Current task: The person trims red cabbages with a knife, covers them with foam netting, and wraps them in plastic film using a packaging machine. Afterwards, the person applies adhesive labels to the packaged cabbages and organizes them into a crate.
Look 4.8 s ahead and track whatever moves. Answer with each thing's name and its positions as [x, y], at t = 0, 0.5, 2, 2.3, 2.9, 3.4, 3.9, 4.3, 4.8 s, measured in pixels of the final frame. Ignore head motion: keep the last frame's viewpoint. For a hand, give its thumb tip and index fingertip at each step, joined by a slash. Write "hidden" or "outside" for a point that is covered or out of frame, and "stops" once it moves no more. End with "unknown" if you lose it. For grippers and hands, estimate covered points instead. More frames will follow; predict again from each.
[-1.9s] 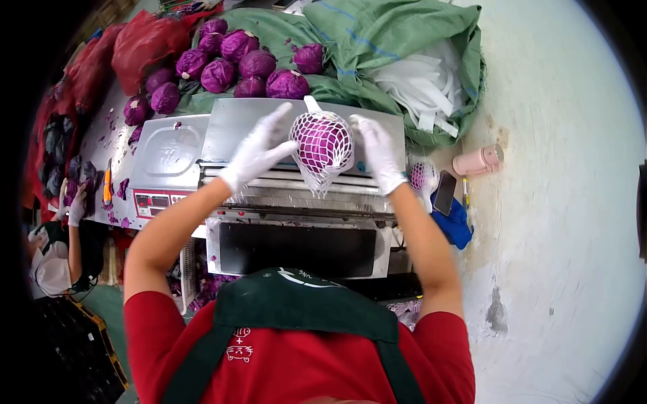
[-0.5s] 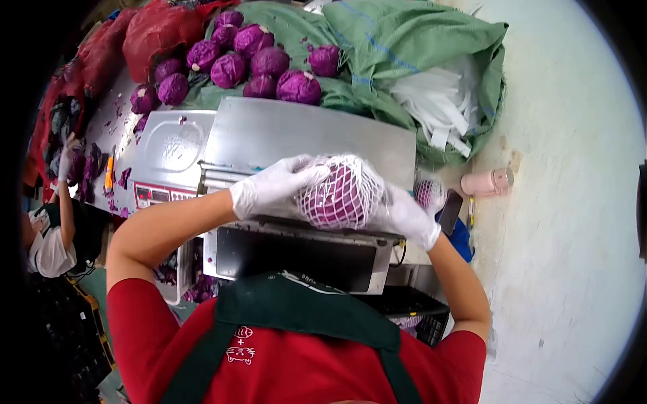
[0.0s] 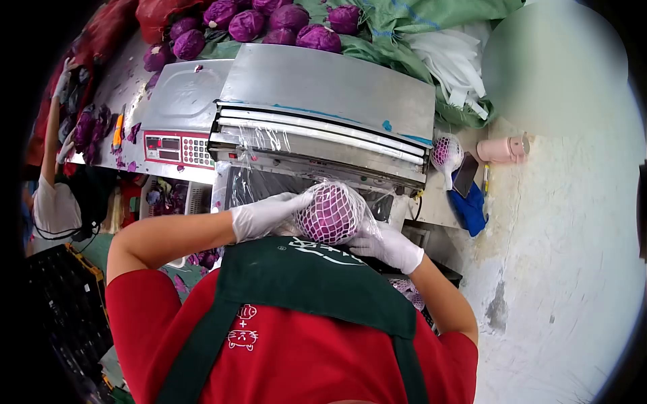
red cabbage in white foam net: [330, 212] [333, 228] [370, 349] [357, 363] [355, 337] stops
clear plastic film: [303, 202] [318, 229] [380, 362] [366, 370] [370, 358] hidden hidden hidden hidden
strip of green and white labels: hidden hidden [284, 372] [284, 372] [284, 372] [281, 371] [292, 377] [321, 380] [334, 363]
left hand: [311, 198]/[315, 207] [252, 201]/[263, 216] [375, 349]/[379, 339] [380, 337]/[368, 331] [402, 348]/[396, 344] [366, 356]/[361, 351] [348, 360]/[344, 358] [329, 388]/[354, 380] [346, 372]/[346, 370]
right hand: [361, 222]/[345, 222] [401, 228]/[386, 240] [394, 377]/[389, 359] [379, 384]/[376, 371] [360, 366]/[373, 365] [270, 384]/[272, 381] [292, 392]/[290, 386] [319, 391]/[324, 390] [352, 384]/[352, 377]

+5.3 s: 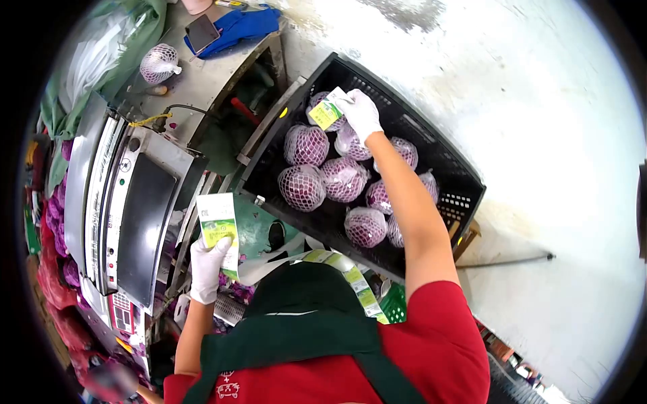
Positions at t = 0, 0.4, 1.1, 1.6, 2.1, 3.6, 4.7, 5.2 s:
strip of green and white labels: [218, 230] [258, 231] [278, 238] [260, 240] [271, 256] [290, 238] [326, 256] [322, 244]
green and white label: hidden hidden [296, 162] [308, 141] stops
green and white label: hidden hidden hidden [257, 221] [304, 190] stops
green and white label: hidden hidden hidden hidden hidden [289, 225] [350, 180] [350, 180]
left hand: [228, 238]/[229, 230] [261, 240]/[264, 235] [277, 246]/[277, 239] [254, 248]/[250, 224] [269, 269]/[270, 262] [284, 223]/[284, 221] [337, 258]/[335, 251] [334, 238]/[334, 213]
right hand: [338, 102]/[346, 102] [321, 114]/[329, 90] [307, 150]/[312, 150] [259, 213]/[266, 213] [312, 183]/[320, 182] [300, 228]/[304, 226] [405, 160]/[410, 162] [345, 225]/[347, 224]

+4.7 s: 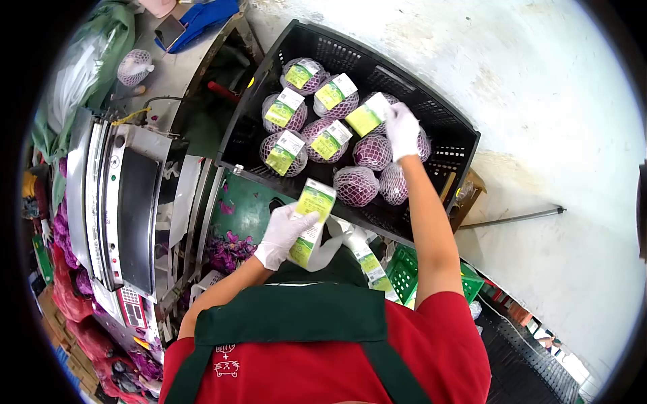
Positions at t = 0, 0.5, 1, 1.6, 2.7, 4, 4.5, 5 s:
strip of green and white labels: [311, 217] [303, 204] [305, 201] [307, 230] [328, 231] [362, 261] [404, 292] [418, 303]
green and white label: [368, 114] [383, 113] stops
green and white label: hidden [309, 187] [375, 146] stops
green and white label: hidden hidden hidden hidden [358, 194] [416, 150] stops
left hand: [317, 215]/[317, 209] [306, 191]/[306, 167] [305, 208]/[305, 201] [308, 233]/[307, 228] [335, 229]/[338, 198] [363, 259]/[371, 238] [412, 283]/[401, 280] [403, 259]/[409, 256]
right hand: [383, 109]/[389, 111] [318, 178]/[322, 178] [373, 149]/[398, 140] [372, 181]/[381, 183] [380, 181]/[370, 179] [371, 251]/[368, 240] [389, 322]/[389, 317] [422, 303]/[426, 297]

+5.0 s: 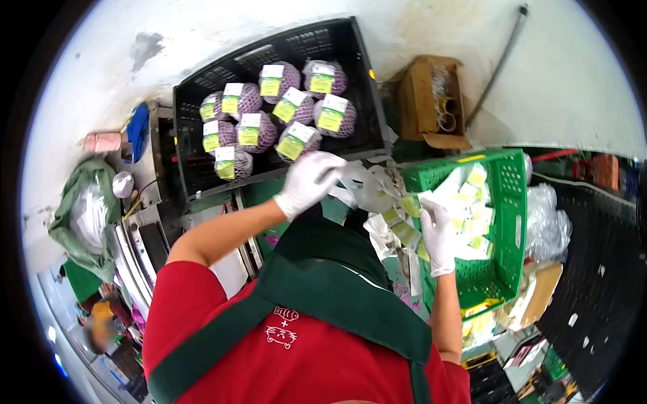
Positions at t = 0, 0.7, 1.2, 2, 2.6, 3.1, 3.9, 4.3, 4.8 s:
black folding crate: [280, 109] [280, 109] [280, 109] [280, 109] [277, 109] [283, 116] [279, 101] [275, 100] [342, 133]
strip of green and white labels: [399, 212] [384, 190] stops
left hand: [338, 173]/[342, 165] [265, 136]/[267, 104] [249, 98]/[249, 80] [233, 160]/[234, 137] [212, 121]/[198, 110] [181, 130]/[164, 120] [230, 105]/[223, 89] [298, 106]/[299, 97] [276, 77]/[285, 80]
right hand: [423, 212]/[425, 202] [291, 109]/[300, 82] [256, 88]/[255, 62] [345, 140]/[342, 124] [342, 144]/[340, 137] [366, 89]/[378, 85] [370, 99]/[376, 92] [363, 92]/[365, 93] [432, 285]/[441, 270]

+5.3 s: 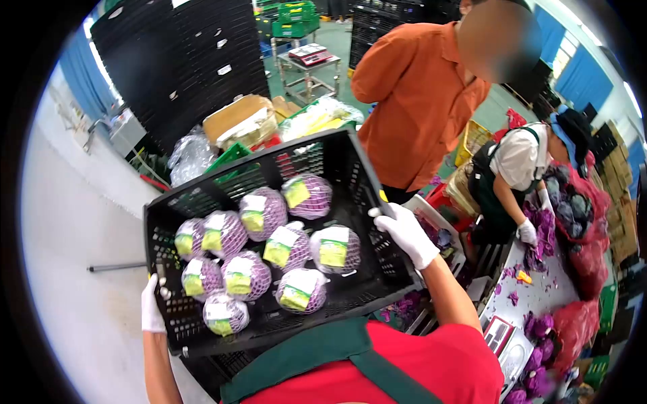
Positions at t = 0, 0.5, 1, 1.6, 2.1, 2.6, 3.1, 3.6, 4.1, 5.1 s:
black folding crate: [275, 242] [358, 214] [359, 197] [389, 127] hidden hidden hidden hidden hidden hidden
black folding crate: hidden hidden hidden hidden [214, 381] [222, 400] outside [241, 391] [237, 403] outside
left hand: [155, 275]/[162, 283] [260, 174]/[258, 183] [270, 158]/[267, 167] [311, 81]/[299, 78] [232, 297]/[227, 293] [235, 396]/[229, 401] outside [262, 378]/[270, 389] outside [538, 366]/[548, 353]
right hand: [376, 221]/[373, 216] [460, 245]/[456, 241] [458, 227]/[453, 224] [481, 166]/[478, 165] [222, 191]/[224, 178] [222, 368]/[221, 371] [238, 389]/[235, 383] [243, 373]/[243, 370] [194, 351]/[192, 361] outside

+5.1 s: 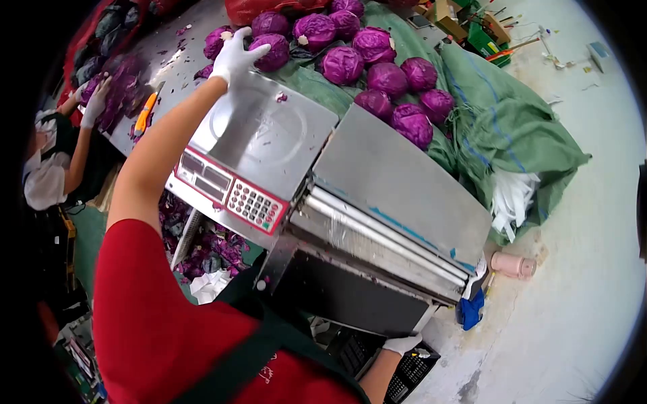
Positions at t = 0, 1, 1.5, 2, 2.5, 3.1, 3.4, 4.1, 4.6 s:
trimmed red cabbage: [269, 52] [257, 97] [256, 116] [255, 115] [255, 115] [255, 115] [255, 115] [238, 170] [300, 343]
white foam net sleeve: hidden hidden hidden hidden [429, 350] [280, 306] [284, 254] [232, 150] [307, 337]
left hand: [269, 48]/[251, 31] [259, 97]/[238, 77] [261, 127]/[232, 105] [339, 224]/[316, 180] [406, 311]/[404, 294] [256, 197]/[259, 195] [256, 248]/[276, 239] [211, 141]/[236, 144] [275, 245]/[323, 274]
right hand: [422, 331]/[417, 314] [456, 327]/[456, 323] [512, 202]/[516, 196] [483, 231]/[480, 224] [441, 319]/[412, 326] [292, 224]/[296, 217] [322, 165]/[314, 149] [278, 124]/[265, 127] [357, 314]/[334, 294]

